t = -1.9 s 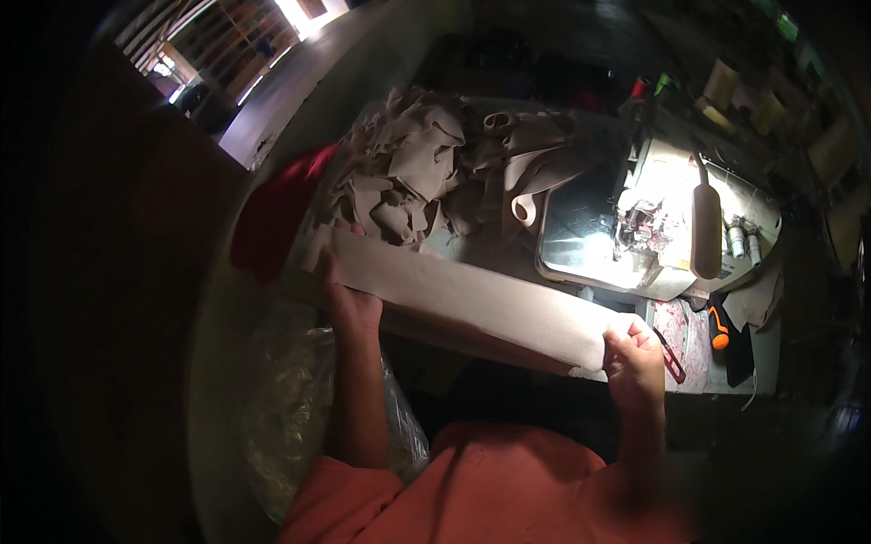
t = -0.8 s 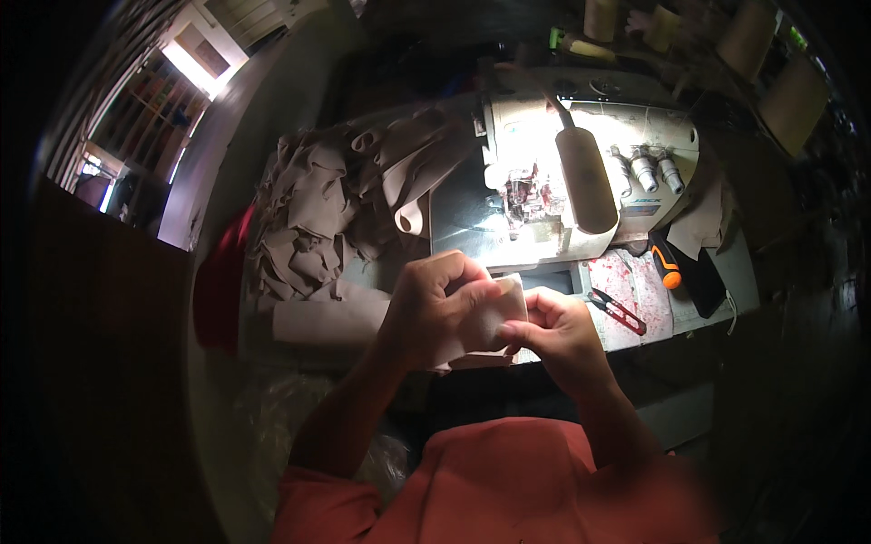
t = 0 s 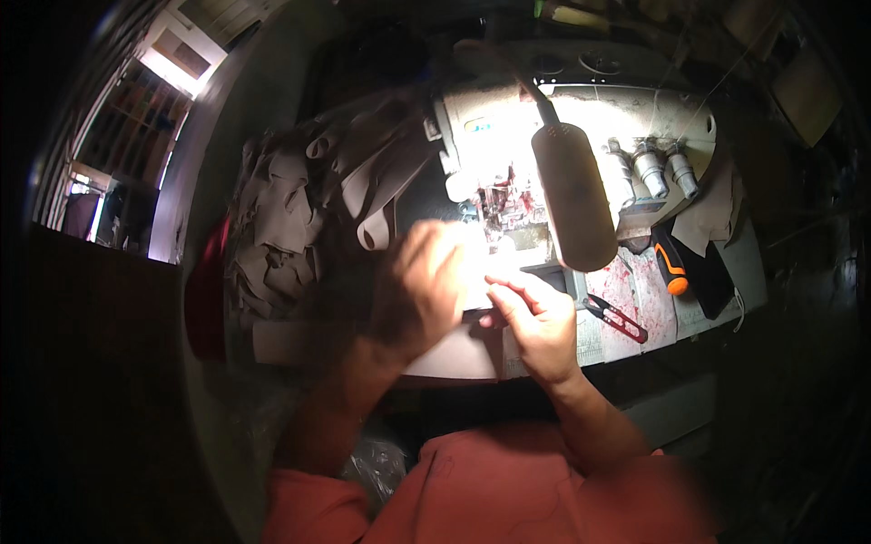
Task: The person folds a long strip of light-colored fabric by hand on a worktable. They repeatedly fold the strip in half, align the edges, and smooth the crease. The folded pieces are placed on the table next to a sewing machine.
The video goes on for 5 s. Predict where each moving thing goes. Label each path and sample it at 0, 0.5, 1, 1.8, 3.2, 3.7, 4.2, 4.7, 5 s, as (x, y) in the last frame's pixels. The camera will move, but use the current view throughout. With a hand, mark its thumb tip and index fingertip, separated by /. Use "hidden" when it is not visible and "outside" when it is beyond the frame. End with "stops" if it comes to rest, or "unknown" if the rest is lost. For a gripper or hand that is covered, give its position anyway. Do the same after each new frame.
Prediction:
light beige fabric strip: (471, 279) (408, 207) (383, 194) stops
light beige fabric strip: (435, 354) (435, 354) (352, 356) (352, 360) (372, 389) (442, 380) (471, 300) (466, 282) (467, 263)
left hand: (465, 267)/(470, 251) (423, 160)/(428, 144) (483, 338)/(467, 333) (476, 336)/(481, 326) (478, 402)/(424, 306) (445, 337)/(442, 335) (477, 276)/(482, 261) (459, 254)/(465, 241) (456, 260)/(462, 241)
right hand: (494, 295)/(487, 276) (517, 322)/(515, 309) (510, 333)/(516, 330) (507, 335)/(506, 330) (462, 369)/(452, 354) (480, 373)/(472, 345) (500, 310)/(493, 306) (499, 299)/(489, 283) (501, 297)/(490, 278)

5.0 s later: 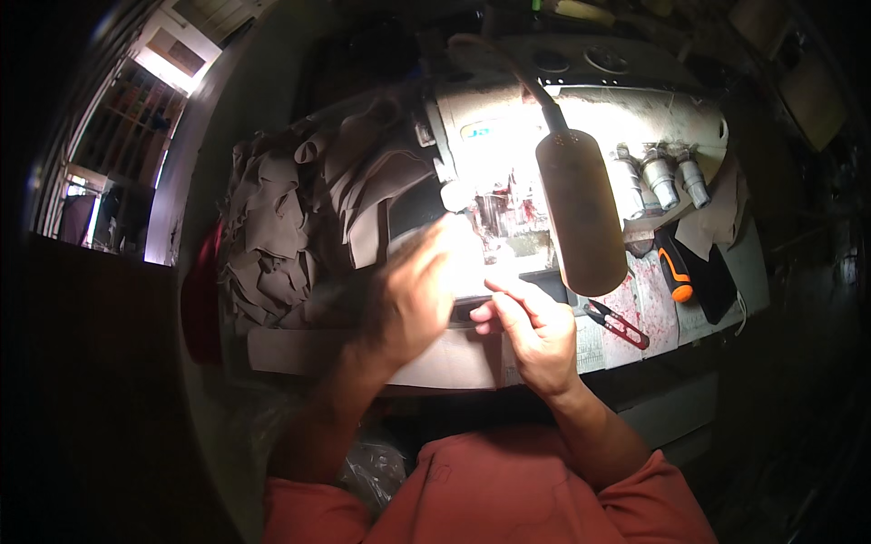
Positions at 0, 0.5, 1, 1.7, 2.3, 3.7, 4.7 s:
light beige fabric strip: (465, 269) (419, 202) (382, 208) (382, 208) (382, 208) hidden hidden
light beige fabric strip: (415, 362) (415, 362) (350, 357) (416, 364) (465, 375) (461, 255) (386, 206)
light beige fabric strip: hidden hidden hidden (327, 337) (327, 337) (327, 337) (378, 337)
left hand: (454, 266)/(460, 246) (410, 184)/(416, 161) (472, 364)/(466, 350) (385, 386)/(357, 345) (467, 358)/(469, 348) (448, 254)/(451, 226) (483, 351)/(477, 345)
right hand: (501, 304)/(490, 284) (505, 333)/(514, 327) (493, 362)/(501, 353) (481, 346)/(459, 338) (483, 385)/(475, 367) (519, 307)/(509, 291) (511, 355)/(520, 342)

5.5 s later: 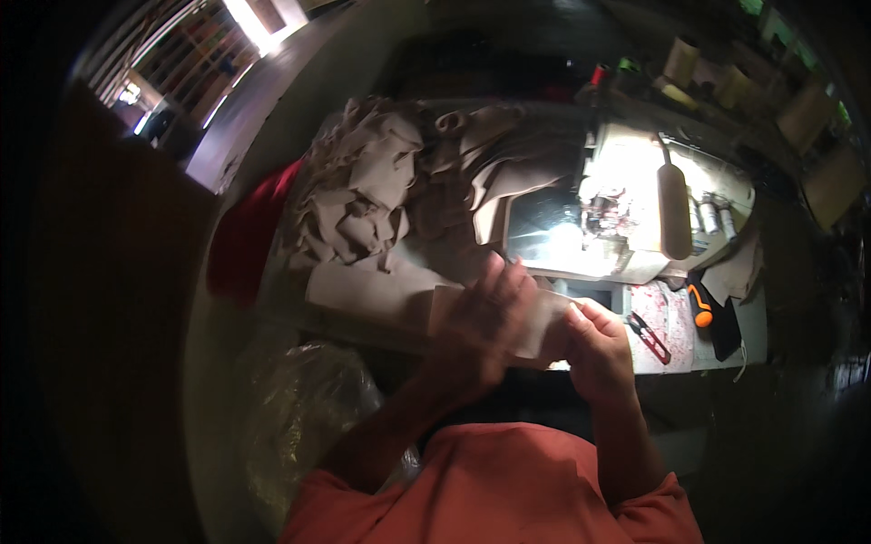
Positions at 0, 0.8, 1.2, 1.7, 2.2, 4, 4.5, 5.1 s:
light beige fabric strip: (510, 324) (535, 323) (550, 287) (543, 275) (521, 205) (517, 193) stops
light beige fabric strip: (381, 295) (381, 295) (381, 295) (381, 295) (381, 295) (475, 315) (512, 319) (544, 325)
left hand: (510, 331)/(494, 270) (563, 290)/(548, 289) (567, 266)/(571, 258) (560, 252)/(567, 240) (551, 174)/(557, 159) (463, 331)/(488, 322) (519, 340)/(514, 287) (572, 298)/(565, 295)
right hand: (575, 314)/(554, 308) (572, 332)/(563, 315) (575, 304)/(574, 290) (575, 289)/(568, 273) (567, 324)/(573, 317) (557, 322)/(554, 316) (575, 318)/(555, 314) (569, 337)/(562, 326)

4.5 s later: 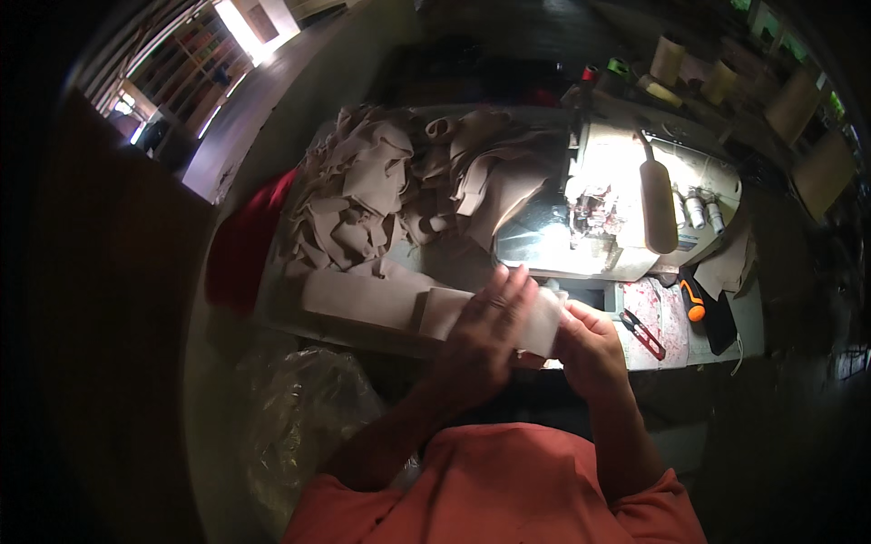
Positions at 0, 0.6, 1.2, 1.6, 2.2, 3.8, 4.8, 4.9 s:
light beige fabric strip: (504, 320) (542, 323) (555, 283) (544, 269) (498, 173) (502, 187) stops
light beige fabric strip: (374, 299) (374, 299) (374, 299) (374, 299) (374, 299) (498, 322) (540, 289) (540, 288)
left hand: (509, 340)/(502, 287) (558, 296)/(552, 294) (561, 263)/(565, 257) (553, 248)/(560, 241) (532, 165)/(536, 139) (433, 326)/(435, 290) (562, 260)/(553, 256) (562, 260)/(561, 253)
right hand: (563, 316)/(543, 312) (557, 335)/(550, 323) (559, 303)/(574, 291) (560, 291)/(559, 278) (560, 315)/(563, 308) (554, 323)/(538, 327) (563, 298)/(557, 295) (563, 296)/(558, 289)

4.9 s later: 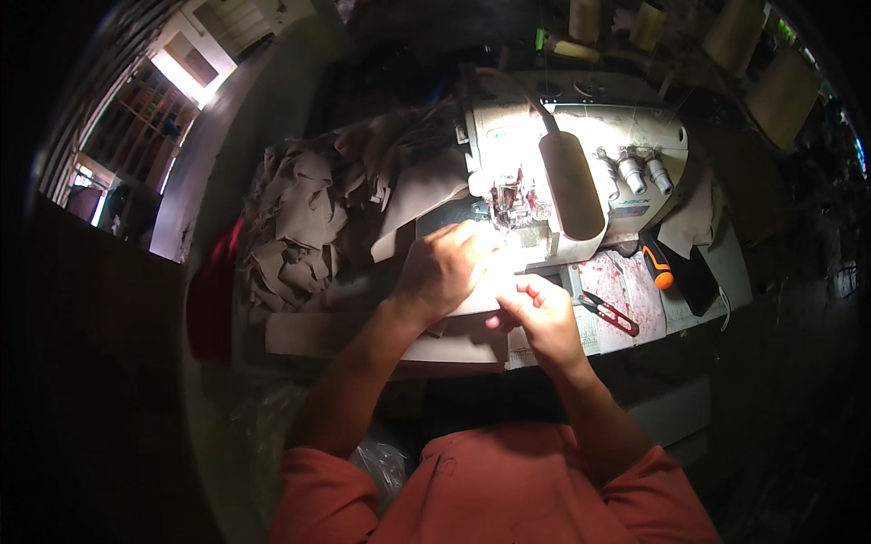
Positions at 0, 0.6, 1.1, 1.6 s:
light beige fabric strip: (483, 288) (481, 270) (432, 209) (409, 210)
light beige fabric strip: (347, 336) (347, 336) (347, 336) (371, 337)
left hand: (492, 259)/(490, 251) (479, 255)/(485, 239) (433, 178)/(442, 157) (489, 316)/(479, 307)
right hand: (503, 294)/(499, 287) (504, 283)/(495, 268) (515, 315)/(514, 305) (524, 320)/(526, 309)

